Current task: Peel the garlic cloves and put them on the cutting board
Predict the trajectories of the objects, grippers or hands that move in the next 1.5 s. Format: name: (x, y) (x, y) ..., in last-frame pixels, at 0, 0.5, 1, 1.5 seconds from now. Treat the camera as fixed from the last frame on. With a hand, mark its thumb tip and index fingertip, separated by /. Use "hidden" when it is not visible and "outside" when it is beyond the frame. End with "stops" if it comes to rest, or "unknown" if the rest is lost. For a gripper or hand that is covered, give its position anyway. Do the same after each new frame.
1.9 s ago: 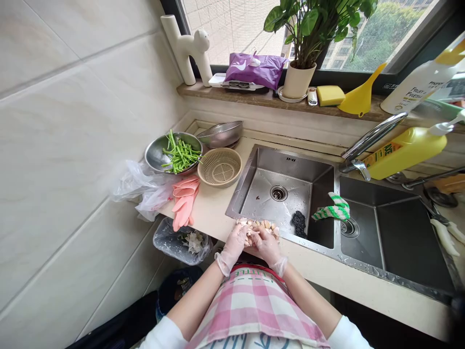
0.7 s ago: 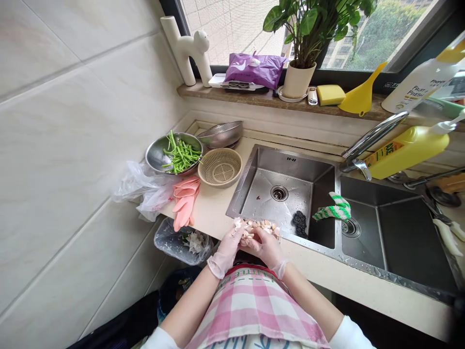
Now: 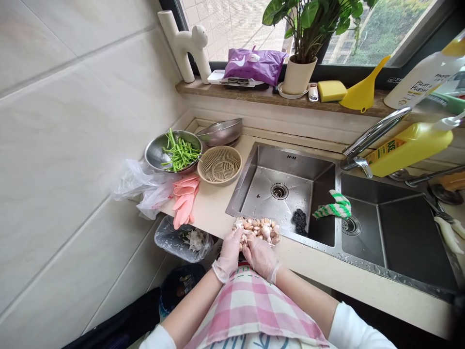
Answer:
right hand: (246, 246)/(245, 244) (255, 234)/(250, 239) (256, 231)/(254, 229) (249, 232)/(248, 227)

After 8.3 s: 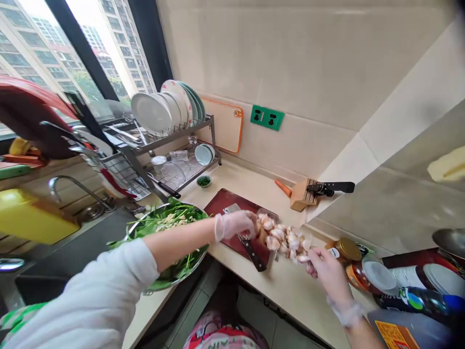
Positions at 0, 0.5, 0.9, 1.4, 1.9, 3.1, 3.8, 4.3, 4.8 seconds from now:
clear plastic tray of garlic cloves: (284, 239) (263, 187) (265, 186) (269, 185) stops
right hand: (307, 250)/(306, 256) (274, 177)/(273, 183) unknown

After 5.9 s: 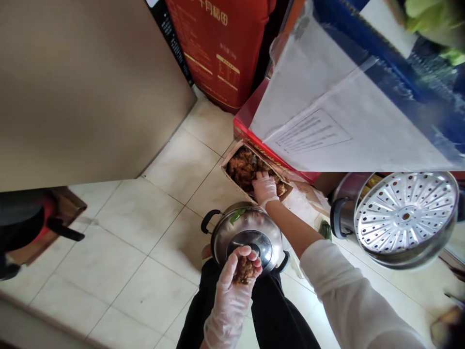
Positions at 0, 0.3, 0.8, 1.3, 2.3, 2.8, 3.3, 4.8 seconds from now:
right hand: (254, 187)/(254, 186) (253, 187)/(251, 188) (265, 194)/(264, 193) unknown

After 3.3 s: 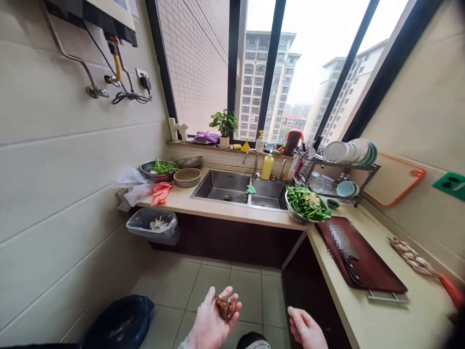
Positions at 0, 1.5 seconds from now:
knobby brown ginger pieces: (225, 307) (240, 176)
left hand: (220, 286)/(230, 290) (239, 173)/(241, 173)
right hand: (288, 311)/(287, 320) (254, 171)/(253, 170)

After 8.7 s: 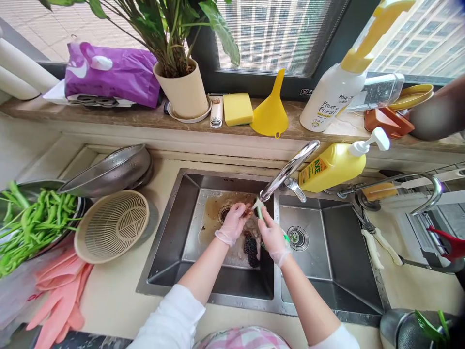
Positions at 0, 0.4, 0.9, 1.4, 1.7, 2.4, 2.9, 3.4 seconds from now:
pale green scrub brush: hidden (255, 212) (256, 208) (250, 219) (253, 215) (258, 216) (258, 207) (264, 206)

